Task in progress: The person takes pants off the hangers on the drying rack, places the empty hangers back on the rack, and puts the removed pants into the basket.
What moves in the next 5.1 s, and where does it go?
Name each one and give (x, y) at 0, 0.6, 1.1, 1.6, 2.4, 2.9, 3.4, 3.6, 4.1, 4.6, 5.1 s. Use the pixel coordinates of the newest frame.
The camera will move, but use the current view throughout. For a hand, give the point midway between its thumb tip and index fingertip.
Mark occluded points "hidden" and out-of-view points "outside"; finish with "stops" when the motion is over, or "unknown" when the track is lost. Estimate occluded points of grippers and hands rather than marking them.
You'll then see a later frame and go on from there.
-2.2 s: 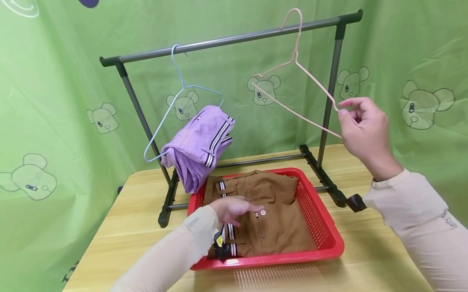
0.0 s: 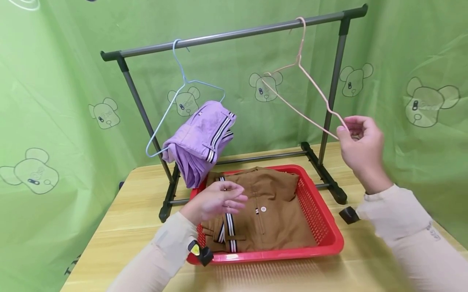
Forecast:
left hand: (253, 190) (221, 165) (171, 124) (167, 125) (178, 129) (177, 127) (175, 125) (174, 123) stops
right hand: (351, 124) (361, 155) (345, 179) (325, 187) stops

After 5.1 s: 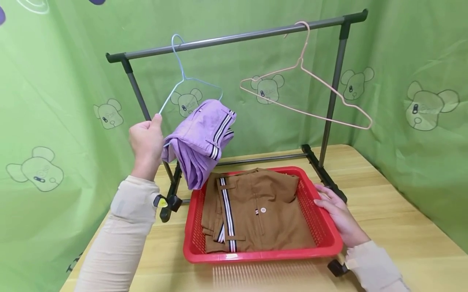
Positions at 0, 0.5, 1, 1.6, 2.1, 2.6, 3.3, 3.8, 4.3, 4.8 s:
light blue wire hanger: (185, 99) (186, 97) (185, 94) (191, 96) (190, 100) (190, 102) (192, 105) (193, 105) (197, 105) (199, 104)
purple folded pants: (200, 141) (200, 141) (200, 136) (204, 141) (203, 144) (203, 146) (204, 149) (206, 150) (209, 149) (211, 148)
left hand: (172, 124) (171, 123) (171, 122) (168, 126) (167, 128) (166, 131) (167, 135) (170, 136) (174, 137) (177, 135)
right hand: (324, 191) (323, 190) (324, 191) (323, 190) (322, 191) (338, 176) (323, 152) (296, 147) (277, 147) (260, 153)

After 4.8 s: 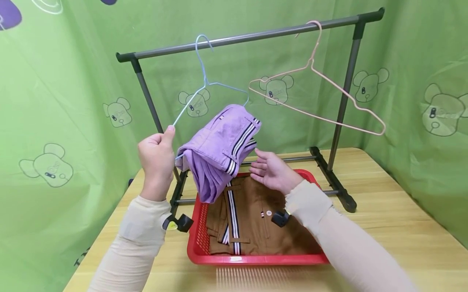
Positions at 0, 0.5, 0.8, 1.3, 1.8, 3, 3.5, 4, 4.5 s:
light blue wire hanger: (207, 105) (209, 106) (211, 107) (213, 111) (215, 113) (217, 115) (221, 117) (222, 116) (224, 120)
purple folded pants: (219, 150) (220, 150) (221, 151) (223, 155) (224, 155) (225, 152) (226, 151) (227, 149) (229, 144)
left hand: (185, 136) (187, 137) (188, 138) (190, 141) (192, 143) (195, 147) (200, 150) (202, 150) (203, 154)
right hand: (267, 155) (257, 160) (255, 155) (252, 148) (246, 149) (248, 139) (248, 137) (248, 134) (248, 130)

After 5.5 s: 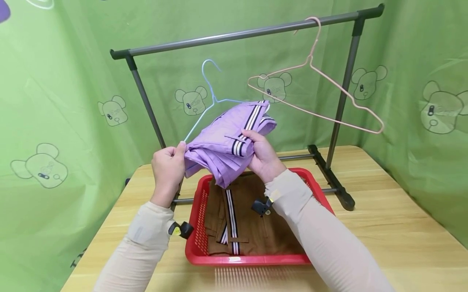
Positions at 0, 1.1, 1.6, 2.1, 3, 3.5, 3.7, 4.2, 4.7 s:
light blue wire hanger: (219, 119) (216, 121) (214, 121) (207, 122) (202, 120) (199, 116) (199, 115) (196, 111) (194, 106)
purple folded pants: (230, 142) (231, 140) (231, 140) (232, 143) (234, 149) (234, 156) (234, 159) (234, 165) (234, 170)
left hand: (197, 153) (194, 152) (194, 152) (188, 152) (184, 150) (182, 147) (182, 146) (180, 144) (177, 140)

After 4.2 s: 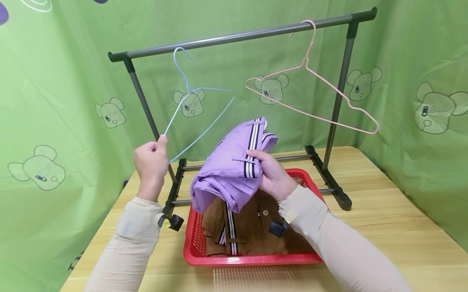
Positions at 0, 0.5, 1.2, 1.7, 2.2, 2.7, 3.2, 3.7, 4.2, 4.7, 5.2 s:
light blue wire hanger: (194, 112) (192, 107) (188, 100) (186, 97) (188, 99) (188, 104) stops
purple folded pants: (232, 165) (232, 170) (234, 179) (235, 182) (234, 186) (232, 189) (229, 190) (223, 193) (223, 194) stops
left hand: (177, 145) (175, 141) (172, 136) (170, 132) (173, 131) (177, 133) (178, 132) (175, 132) (150, 137) (175, 162) (200, 177)
right hand: (255, 149) (255, 153) (256, 160) (256, 164) (256, 167) (253, 170) (249, 171) (244, 172) (243, 175) (243, 178) (241, 179)

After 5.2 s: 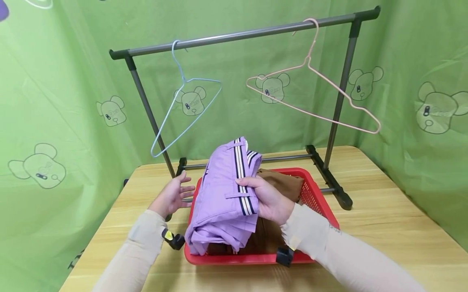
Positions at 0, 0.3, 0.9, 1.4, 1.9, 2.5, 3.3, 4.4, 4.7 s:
purple folded pants: (224, 197) (226, 199) (233, 203) (239, 207) (246, 209) (252, 210) (257, 210) stops
left hand: (201, 176) (213, 190) stops
right hand: (243, 179) (246, 182) (252, 188) (259, 193) (269, 194) (277, 199) (284, 201) (284, 182) (284, 184)

